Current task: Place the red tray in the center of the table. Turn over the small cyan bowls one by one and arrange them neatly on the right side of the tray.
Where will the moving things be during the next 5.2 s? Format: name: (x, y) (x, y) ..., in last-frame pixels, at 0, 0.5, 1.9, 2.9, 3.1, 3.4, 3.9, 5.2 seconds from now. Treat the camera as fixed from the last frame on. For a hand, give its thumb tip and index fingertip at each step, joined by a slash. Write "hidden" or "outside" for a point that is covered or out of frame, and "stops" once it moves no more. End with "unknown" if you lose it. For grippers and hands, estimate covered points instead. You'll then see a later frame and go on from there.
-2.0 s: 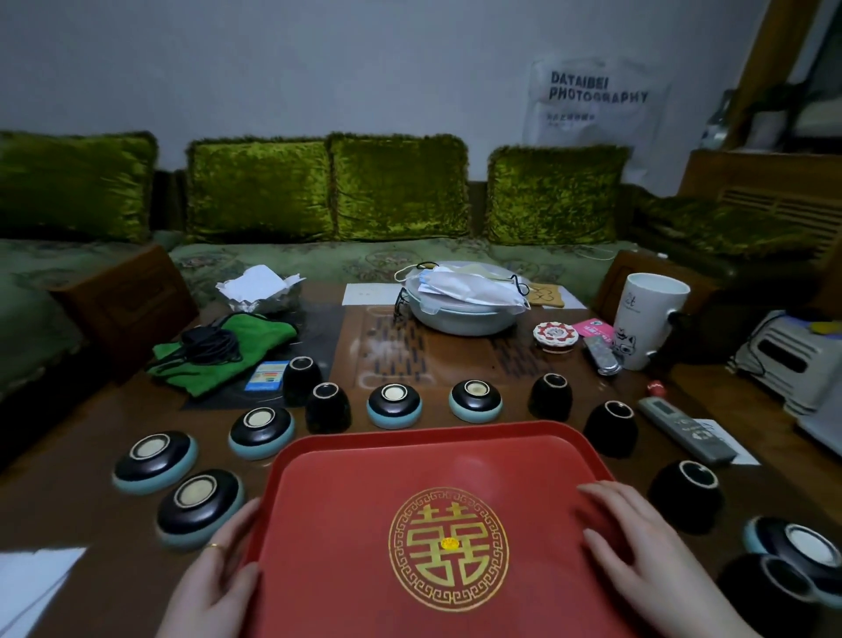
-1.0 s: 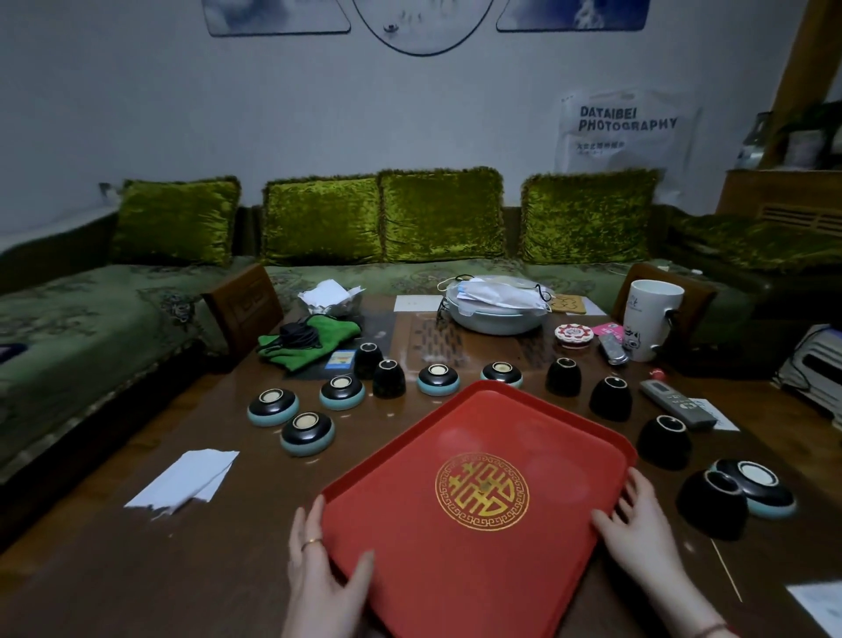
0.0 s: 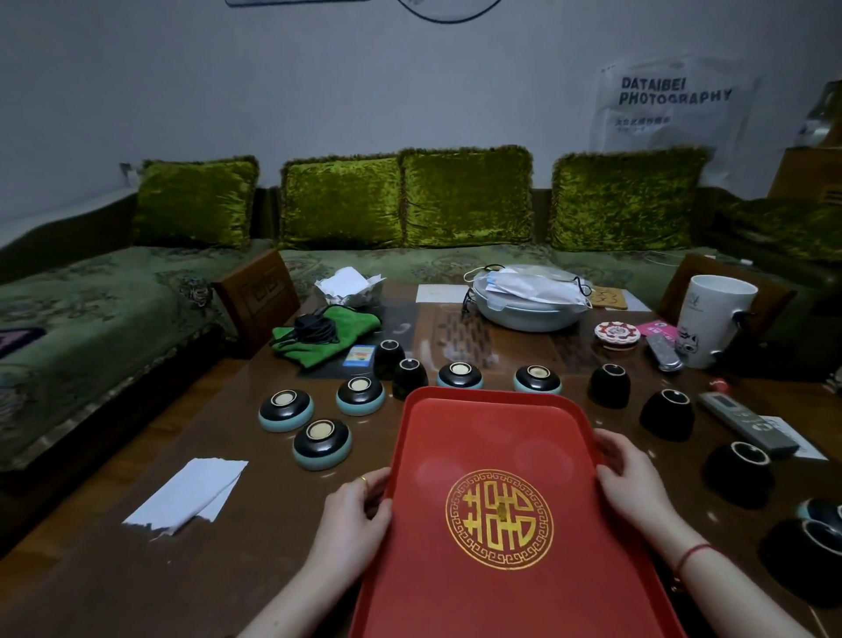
red tray with gold emblem: (500, 517) (499, 516) (499, 516) (499, 516) (500, 517) (500, 519) (493, 523) (477, 503)
small cyan and black bowl: (322, 443) (324, 439) (487, 420) (447, 409) (447, 409) (447, 409) (447, 409) (581, 441)
left hand: (387, 496)/(392, 463) (348, 452)/(313, 400) (458, 400)/(478, 413) (415, 448)/(399, 414) (396, 514)/(383, 465) (363, 566)/(377, 526) (355, 478)/(383, 460) (312, 512)/(327, 466)
right hand: (599, 470)/(590, 433) (368, 433)/(373, 389) (471, 454)/(494, 381) (490, 405)/(504, 374) (572, 436)/(566, 402) (612, 466)/(584, 423) (635, 481)/(635, 442) (583, 472)/(602, 419)

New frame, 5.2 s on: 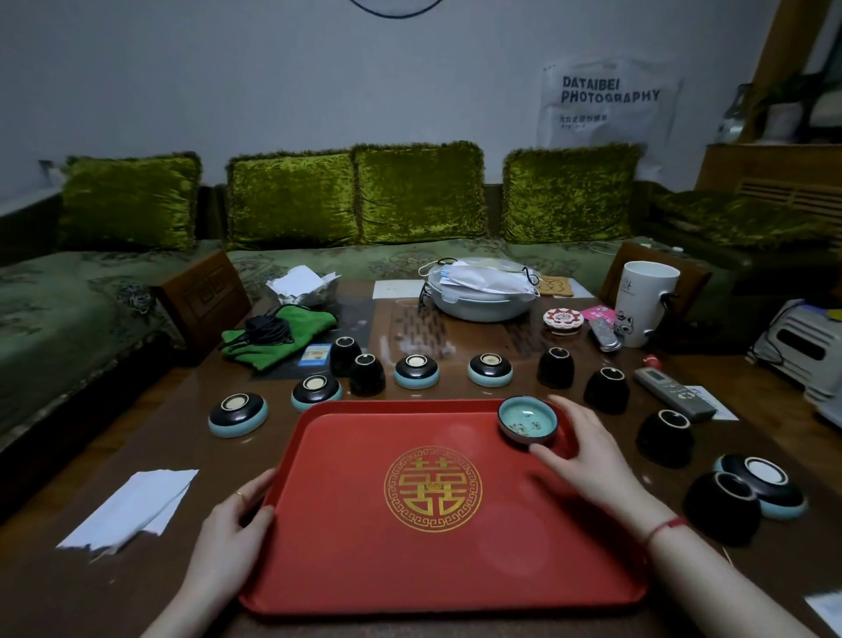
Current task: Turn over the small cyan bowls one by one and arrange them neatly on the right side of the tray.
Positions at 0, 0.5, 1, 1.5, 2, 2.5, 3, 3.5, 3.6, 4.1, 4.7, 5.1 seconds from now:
small cyan and black bowl: (489, 368) (489, 368) (489, 368) (487, 365) (501, 333) (547, 393) (546, 459) (550, 467) (550, 467) (543, 462) stops
left hand: (268, 513)/(282, 467) (270, 514)/(282, 471) (347, 404)/(341, 374) (478, 362)/(466, 349) (488, 344)/(480, 327) (545, 407)/(516, 365) (551, 482)/(522, 428) (555, 487)/(529, 429) (554, 487)/(530, 429) (650, 454)/(622, 392) (754, 454)/(726, 430) (761, 467)/(731, 444)
right hand: (530, 449)/(546, 399) (497, 426)/(520, 378) (474, 387)/(486, 342) (476, 384)/(483, 347) (486, 352)/(491, 306) (535, 421)/(565, 381) (539, 490)/(561, 446) (541, 493)/(557, 437) (541, 493)/(556, 435) (678, 441)/(693, 389) (756, 502)/(775, 451) (750, 496)/(771, 437)

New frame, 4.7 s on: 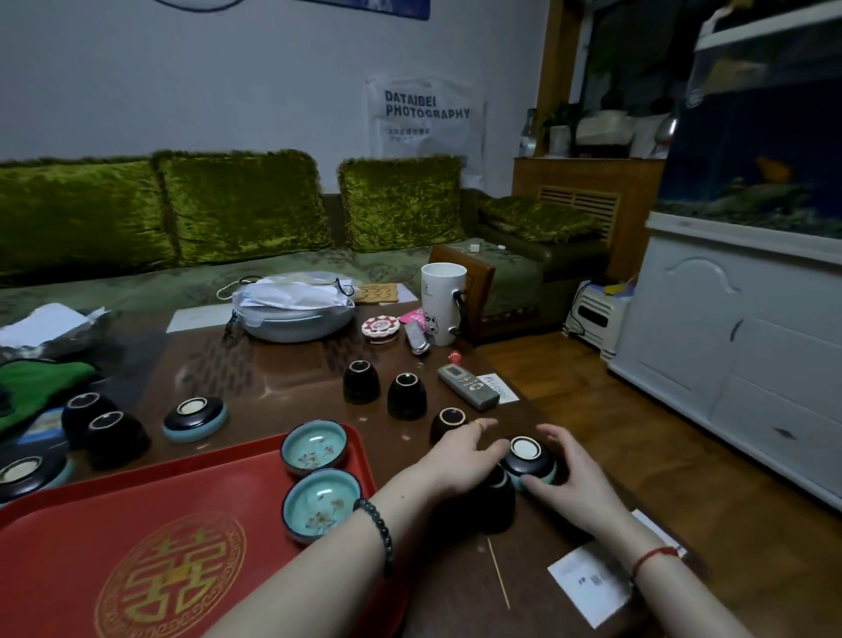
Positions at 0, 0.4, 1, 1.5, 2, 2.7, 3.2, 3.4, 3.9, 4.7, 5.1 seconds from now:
small cyan and black bowl: (529, 462) (529, 456) (423, 423) (349, 537) (334, 591) (328, 600) (350, 585) (357, 583) (380, 567) stops
small cyan and black bowl: (195, 418) (195, 418) (195, 418) (195, 418) (195, 418) (195, 418) (195, 418) (195, 418) (195, 418) (206, 396) (213, 417)
left hand: (508, 438)/(495, 417) (519, 447)/(504, 428) (426, 417)/(440, 414) (329, 582)/(318, 503) outside/(309, 536) (292, 523)/(295, 525) (311, 589)/(297, 499) (303, 580)/(291, 492) (212, 417)/(184, 381) (225, 401)/(201, 374) (194, 393)/(230, 401)
right hand: (518, 481)/(532, 428) (513, 477)/(527, 416) (394, 474)/(399, 367) (314, 603)/(316, 476) outside/(300, 525) (332, 534)/(337, 477) (344, 560)/(337, 480) (339, 552)/(333, 478) (219, 432)/(228, 379) (204, 435)/(214, 374) (206, 456)/(213, 376)

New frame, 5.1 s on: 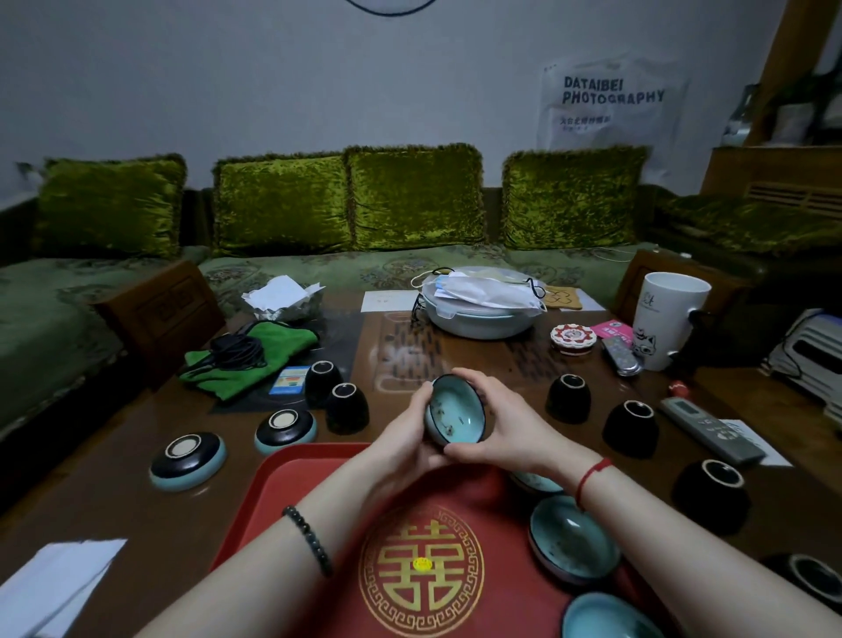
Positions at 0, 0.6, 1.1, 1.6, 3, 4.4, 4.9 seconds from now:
small cyan and black bowl: (455, 412) (464, 465) stops
small cyan and black bowl: (286, 430) (286, 430) (286, 430) (286, 430) (287, 423) (342, 424) (452, 511)
left hand: (434, 383)/(465, 397) (440, 464)/(439, 447) (431, 461)/(424, 449) (327, 440)/(323, 422) (302, 433)/(282, 393) (319, 401)/(366, 412) (435, 505)/(440, 485)
right hand: (446, 450)/(450, 368) (456, 499)/(460, 413) (465, 502)/(468, 404) (398, 488)/(399, 391) (278, 461)/(302, 394) (328, 468)/(361, 379) (438, 564)/(453, 442)

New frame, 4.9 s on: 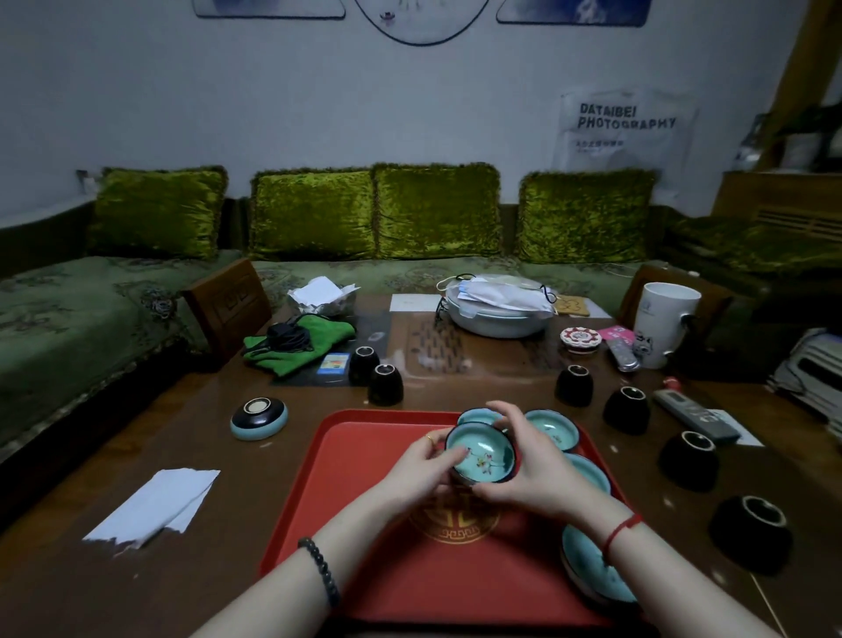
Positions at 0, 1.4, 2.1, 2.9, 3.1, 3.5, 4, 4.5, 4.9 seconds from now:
small cyan and black bowl: (479, 454) (496, 481) stops
small cyan and black bowl: (259, 417) (259, 417) (260, 418) (300, 402) (347, 419) (455, 481) (505, 536) (511, 547) (513, 544)
left hand: (465, 450)/(468, 438) (391, 437)/(376, 394) (269, 432)/(236, 390) (284, 382)/(304, 386) (317, 390)/(351, 398) (424, 464)/(435, 456) (499, 579)/(482, 489) (510, 587)/(490, 498) (511, 583)/(493, 497)
right hand: (469, 488)/(480, 402) (417, 474)/(429, 397) (262, 440)/(278, 388) (275, 425)/(288, 357) (316, 452)/(331, 367) (432, 521)/(445, 425) (486, 587)/(498, 475) (500, 609)/(507, 487) (503, 606)/(506, 485)

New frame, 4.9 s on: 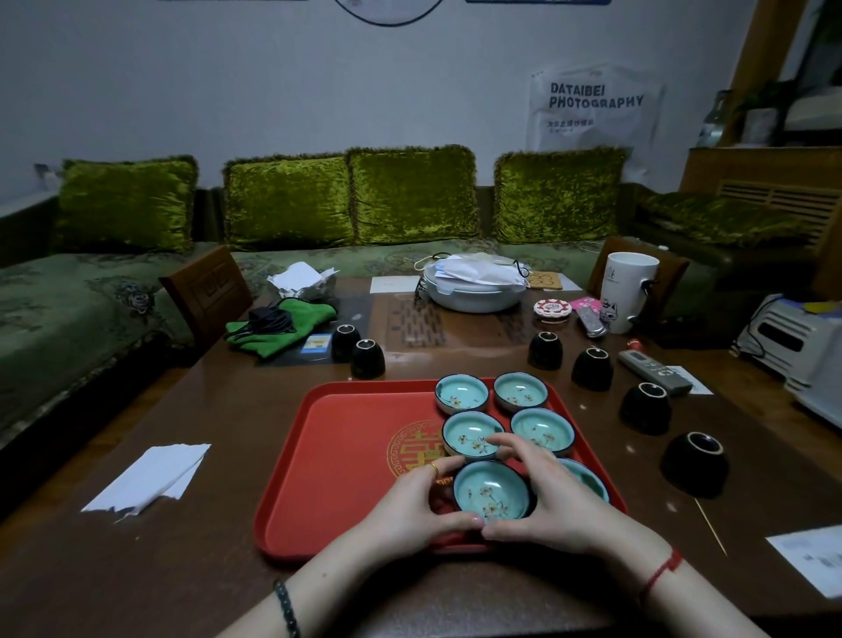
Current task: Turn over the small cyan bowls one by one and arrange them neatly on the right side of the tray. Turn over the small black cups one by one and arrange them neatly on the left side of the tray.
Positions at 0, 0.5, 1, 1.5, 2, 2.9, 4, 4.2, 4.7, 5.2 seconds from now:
small black cup: (367, 359) (367, 359) (367, 359) (368, 356) (372, 328) (404, 382) (404, 393) stops
left hand: (484, 516)/(469, 447) (405, 413)/(389, 371) (367, 360)/(347, 335) (378, 358)/(365, 342) (369, 320)/(377, 328) (388, 382)/(388, 368) (423, 361)/(419, 340) (487, 367)/(480, 343) (660, 429)/(645, 394) (705, 474)/(675, 432)
right hand: (476, 532)/(479, 434) (422, 424)/(428, 360) (372, 371)/(384, 331) (369, 372)/(369, 343) (368, 348)/(378, 310) (388, 397)/(399, 352) (453, 387)/(460, 325) (511, 387)/(522, 322) (677, 430)/(700, 370) (694, 491)/(703, 437)

